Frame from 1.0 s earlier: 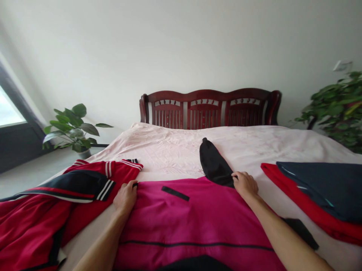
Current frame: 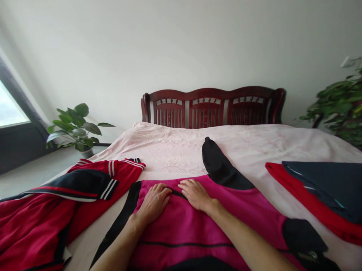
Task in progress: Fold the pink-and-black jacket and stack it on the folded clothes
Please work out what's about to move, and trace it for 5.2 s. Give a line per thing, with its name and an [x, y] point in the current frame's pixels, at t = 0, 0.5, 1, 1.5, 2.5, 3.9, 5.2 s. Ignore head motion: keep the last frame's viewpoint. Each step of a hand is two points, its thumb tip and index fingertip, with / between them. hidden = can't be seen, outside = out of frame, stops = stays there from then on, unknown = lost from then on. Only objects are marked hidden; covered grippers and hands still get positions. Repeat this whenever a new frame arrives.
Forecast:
pink-and-black jacket: [198, 224] [198, 226] [199, 222] [201, 221] [198, 230] [204, 221] [211, 252]
left hand: [167, 194]/[171, 191] [167, 198]/[171, 187] [168, 197]/[171, 186] [166, 196]/[170, 186] [149, 201]/[147, 189] [148, 190]/[153, 177] [174, 230]/[184, 214]
right hand: [184, 188]/[178, 184] [187, 189]/[188, 178] [234, 202]/[230, 189] [240, 199]/[239, 187] [243, 198]/[243, 187] unknown

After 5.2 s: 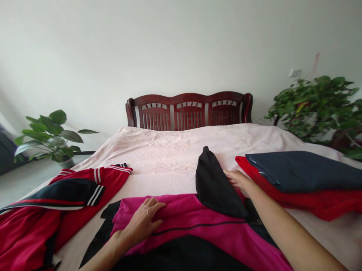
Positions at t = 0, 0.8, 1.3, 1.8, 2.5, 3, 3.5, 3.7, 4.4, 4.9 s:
pink-and-black jacket: [189, 232] [187, 236] [188, 239] [186, 238] [179, 233] [177, 235] [181, 234] [181, 234] [183, 233] [186, 229]
left hand: [159, 221]/[168, 206] [145, 210]/[152, 199] unknown

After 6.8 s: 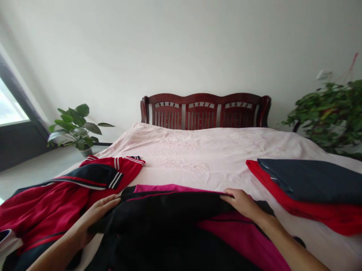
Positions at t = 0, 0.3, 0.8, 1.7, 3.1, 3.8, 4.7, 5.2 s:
left hand: [122, 197]/[124, 200] [129, 195]/[129, 192] unknown
right hand: [220, 196]/[223, 202] [224, 193]/[225, 198] [223, 191]/[226, 197] [223, 195]/[226, 197] [224, 195]/[227, 196] [246, 196]/[246, 193] [242, 183]/[249, 179] [197, 207]/[192, 201]

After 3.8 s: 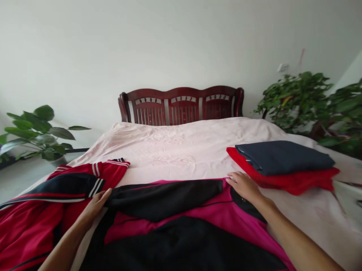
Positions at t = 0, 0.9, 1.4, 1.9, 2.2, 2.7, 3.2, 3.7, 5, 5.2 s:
pink-and-black jacket: [181, 222] [178, 217] [181, 224] [176, 219] [189, 209] [185, 210] [183, 210] [181, 213] [181, 233] [181, 233]
left hand: [113, 187]/[113, 191] [114, 186]/[114, 191] [114, 187]/[111, 188] [111, 160]/[109, 164] [108, 140]/[105, 142] unknown
right hand: [228, 179]/[227, 177] [224, 169]/[229, 165] [185, 197]/[180, 193] [194, 175]/[190, 162] [202, 173]/[199, 173] [228, 195]/[216, 195] [206, 174]/[208, 176] [205, 171]/[202, 168] [192, 217]/[188, 204] [192, 216]/[189, 204]

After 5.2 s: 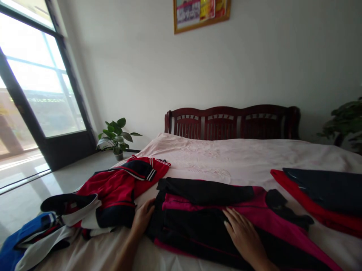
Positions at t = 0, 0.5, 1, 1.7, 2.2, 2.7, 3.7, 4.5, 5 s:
pink-and-black jacket: [219, 220] [219, 220] [219, 220] [219, 220] [219, 220] [218, 223] [217, 226] [215, 222] [214, 225]
left hand: [154, 205]/[156, 199] [155, 206]/[157, 199] [154, 206]/[157, 199] [154, 206]/[156, 200] [158, 201]/[158, 196] [166, 215]/[162, 204] [174, 198]/[182, 190] [175, 186]/[177, 184] unknown
right hand: [226, 221]/[223, 210] [227, 222]/[223, 211] [227, 222]/[223, 211] [227, 222]/[223, 211] [231, 217]/[228, 204] [299, 223]/[310, 224] [242, 211]/[231, 206] [243, 201]/[242, 192] [244, 202]/[243, 193]

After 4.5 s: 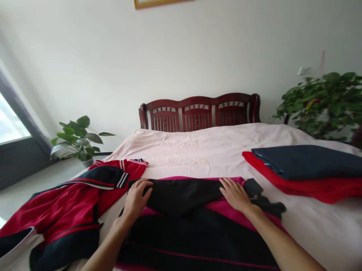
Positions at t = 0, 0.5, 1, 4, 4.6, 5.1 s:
pink-and-black jacket: [195, 221] [196, 220] [195, 218] [196, 225] [200, 226] [219, 234]
right hand: [221, 187]/[220, 179] [222, 188]/[221, 179] [178, 198]/[178, 185] unknown

